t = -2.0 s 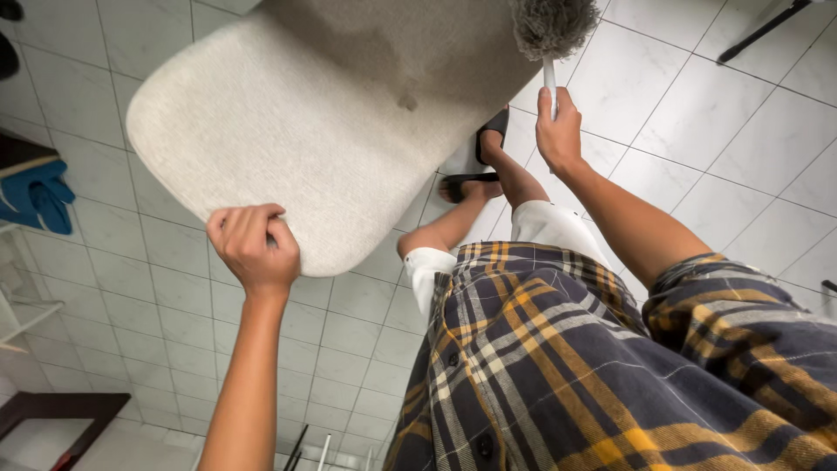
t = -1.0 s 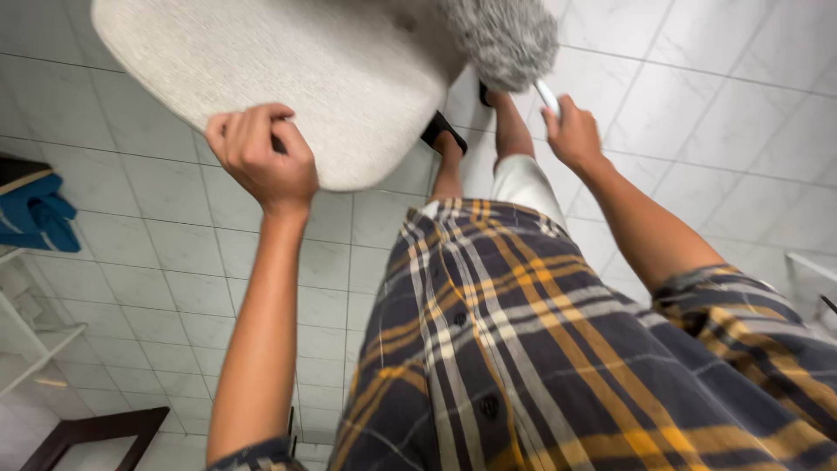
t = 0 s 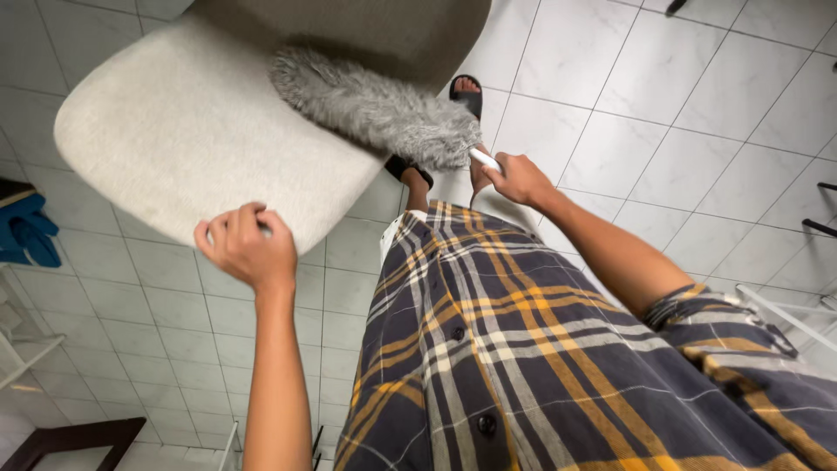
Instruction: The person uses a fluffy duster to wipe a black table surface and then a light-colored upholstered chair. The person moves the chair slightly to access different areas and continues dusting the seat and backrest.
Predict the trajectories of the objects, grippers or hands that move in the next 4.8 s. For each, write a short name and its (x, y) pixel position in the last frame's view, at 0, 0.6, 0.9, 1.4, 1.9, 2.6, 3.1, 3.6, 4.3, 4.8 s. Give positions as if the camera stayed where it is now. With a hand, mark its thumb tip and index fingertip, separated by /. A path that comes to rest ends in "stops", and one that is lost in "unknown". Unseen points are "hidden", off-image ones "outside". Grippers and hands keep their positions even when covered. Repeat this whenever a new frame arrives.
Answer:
gray fluffy duster with white handle: (386, 115) (451, 53) (440, 66) (416, 82) (456, 67) (457, 86) (460, 60) (443, 98) (410, 109) (393, 102)
light beige upholstered chair: (268, 98) (256, 103) (274, 112) (283, 119) (274, 128) (276, 152) (248, 165) (258, 195) (249, 182) (270, 164)
left hand: (254, 211)/(263, 208) (299, 229)/(300, 231) (296, 233)/(296, 234) (278, 234)/(281, 235) (276, 229)/(281, 226) (274, 221)/(287, 220) (269, 222)/(279, 217) (270, 225)/(279, 225) (272, 224)/(281, 222) (280, 232)/(288, 227)
right hand: (482, 158)/(494, 161) (495, 117)/(500, 117) (472, 118)/(477, 126) (465, 140)/(467, 144) (485, 116)/(481, 110) (486, 146)/(491, 144) (470, 116)/(480, 129) (478, 147)/(494, 157) (470, 159)/(492, 165) (444, 164)/(454, 158)

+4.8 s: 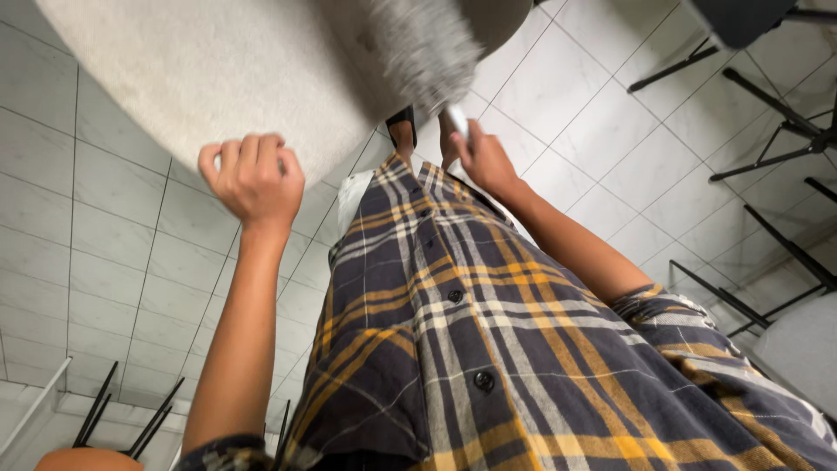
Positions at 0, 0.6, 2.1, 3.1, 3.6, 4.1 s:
gray fluffy duster with white handle: (424, 50) (393, 16) outside (404, 97) (409, 88) (411, 98)
light beige upholstered chair: (281, 59) (287, 25) outside hidden hidden hidden
left hand: (266, 146)/(277, 144) (269, 166)/(279, 167) (270, 163)/(282, 166) unknown
right hand: (455, 137)/(463, 134) (472, 108)/(473, 93) (515, 124)/(511, 122) (442, 166)/(439, 166) (441, 154)/(434, 159) (443, 175)/(433, 171)

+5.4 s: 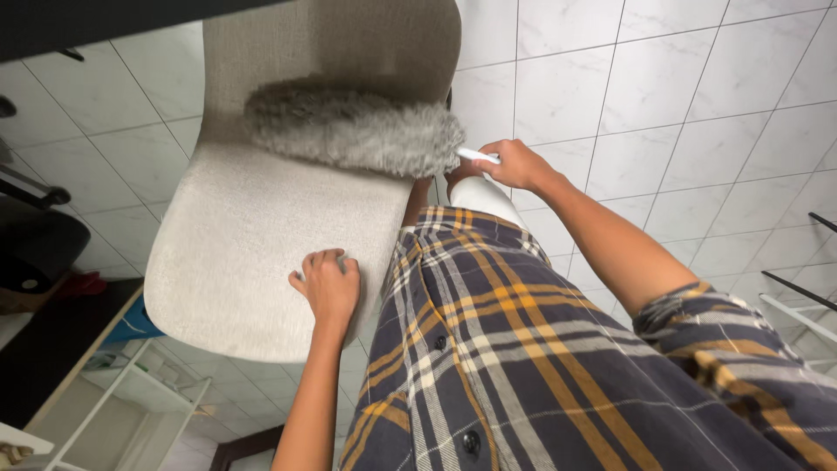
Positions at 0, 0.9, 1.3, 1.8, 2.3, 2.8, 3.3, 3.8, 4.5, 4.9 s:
gray fluffy duster with white handle: (366, 133) (347, 149) (336, 144) (347, 157) (327, 189) (348, 113) (313, 152) (324, 153) (236, 290) (217, 259)
light beige upholstered chair: (307, 177) (269, 190) (257, 213) (257, 213) (257, 213) (231, 226) (228, 221) (234, 231) (253, 227) (231, 232)
left hand: (350, 265)/(344, 259) (383, 250)/(369, 235) (393, 259)/(385, 248) (357, 274)/(348, 262) (290, 346)/(280, 335) (259, 325)/(265, 322) (248, 327)/(255, 321) (247, 328)/(254, 323) (231, 341)/(227, 336) (219, 348)/(234, 347)
right hand: (470, 166)/(473, 161) (450, 196)/(453, 188) (438, 169)/(432, 150) (454, 166)/(457, 151) (431, 188)/(430, 173) (394, 164)/(388, 144) (414, 156)/(406, 136) (403, 184)/(396, 165) (353, 278)/(346, 260) (327, 274)/(319, 255)

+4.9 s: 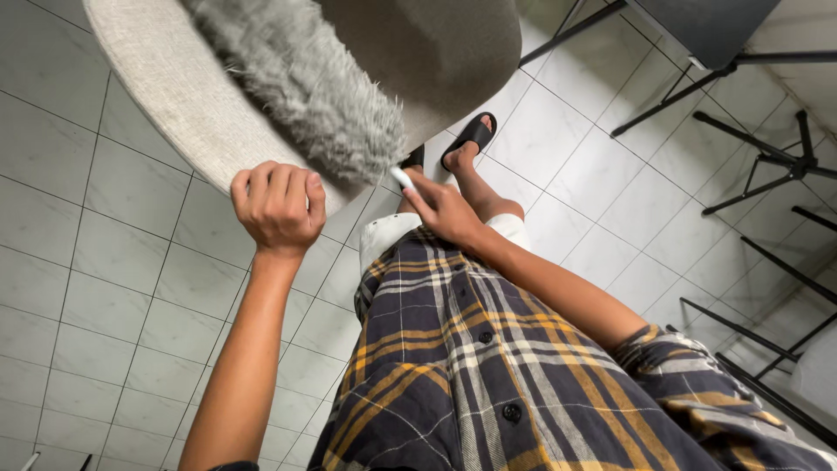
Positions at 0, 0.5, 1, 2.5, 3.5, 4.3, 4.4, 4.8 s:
gray fluffy duster with white handle: (314, 85) (468, 52) (474, 88) (459, 56) (482, 98) (468, 149) (427, 139) (511, 156)
light beige upholstered chair: (307, 72) (308, 67) (323, 48) (358, 95) (374, 105) (337, 94) (334, 96) (344, 98)
left hand: (310, 170)/(305, 181) (314, 172)/(308, 188) (312, 180)/(307, 192) (341, 189)/(336, 205) (369, 220)/(360, 228) (317, 192)/(311, 206) stops
right hand: (409, 192)/(405, 169) (477, 126)/(473, 118) (524, 182)/(532, 161) (529, 156)/(526, 132) (529, 176)/(534, 170) (457, 232)/(462, 220) (447, 240)/(452, 225) (470, 218)/(467, 212)

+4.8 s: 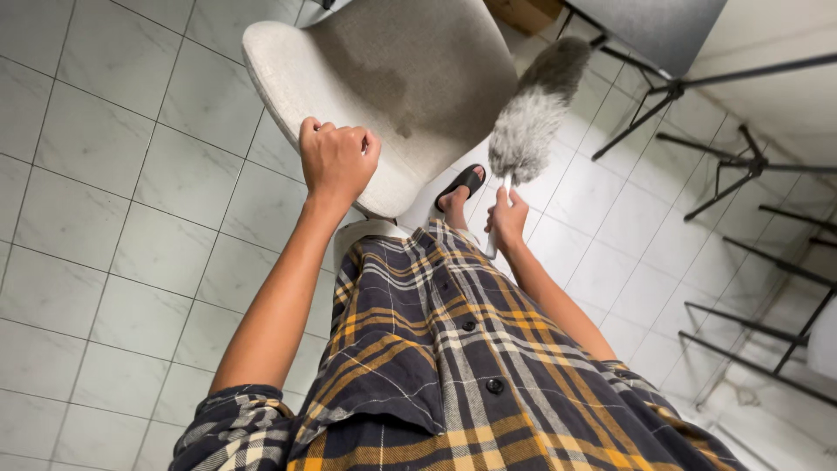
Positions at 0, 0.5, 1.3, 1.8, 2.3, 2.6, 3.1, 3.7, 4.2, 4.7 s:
gray fluffy duster with white handle: (530, 124) (444, 137) (490, 207) (532, 235) (534, 248) (529, 249) (540, 260) (475, 270) (535, 233) (567, 200)
light beige upholstered chair: (373, 98) (386, 95) (419, 127) (475, 163) (469, 167) (470, 167) (474, 168) (466, 148) (480, 134) (483, 139)
left hand: (365, 129)/(358, 151) (378, 124)/(367, 144) (340, 127)/(297, 93) (405, 122)/(388, 131) (422, 137)/(401, 134) (425, 135)/(405, 135) (424, 129)/(410, 136) (407, 134)/(399, 141) (407, 143)/(408, 149) (411, 139)/(406, 143)
right hand: (500, 189)/(495, 190) (492, 216)/(493, 212) (542, 199)/(512, 206) (528, 247)/(512, 246) (521, 249)/(515, 241) (530, 255)/(508, 235) (478, 282)/(506, 266) (481, 242)/(500, 239) (513, 229)/(531, 224) (542, 202)/(554, 193)

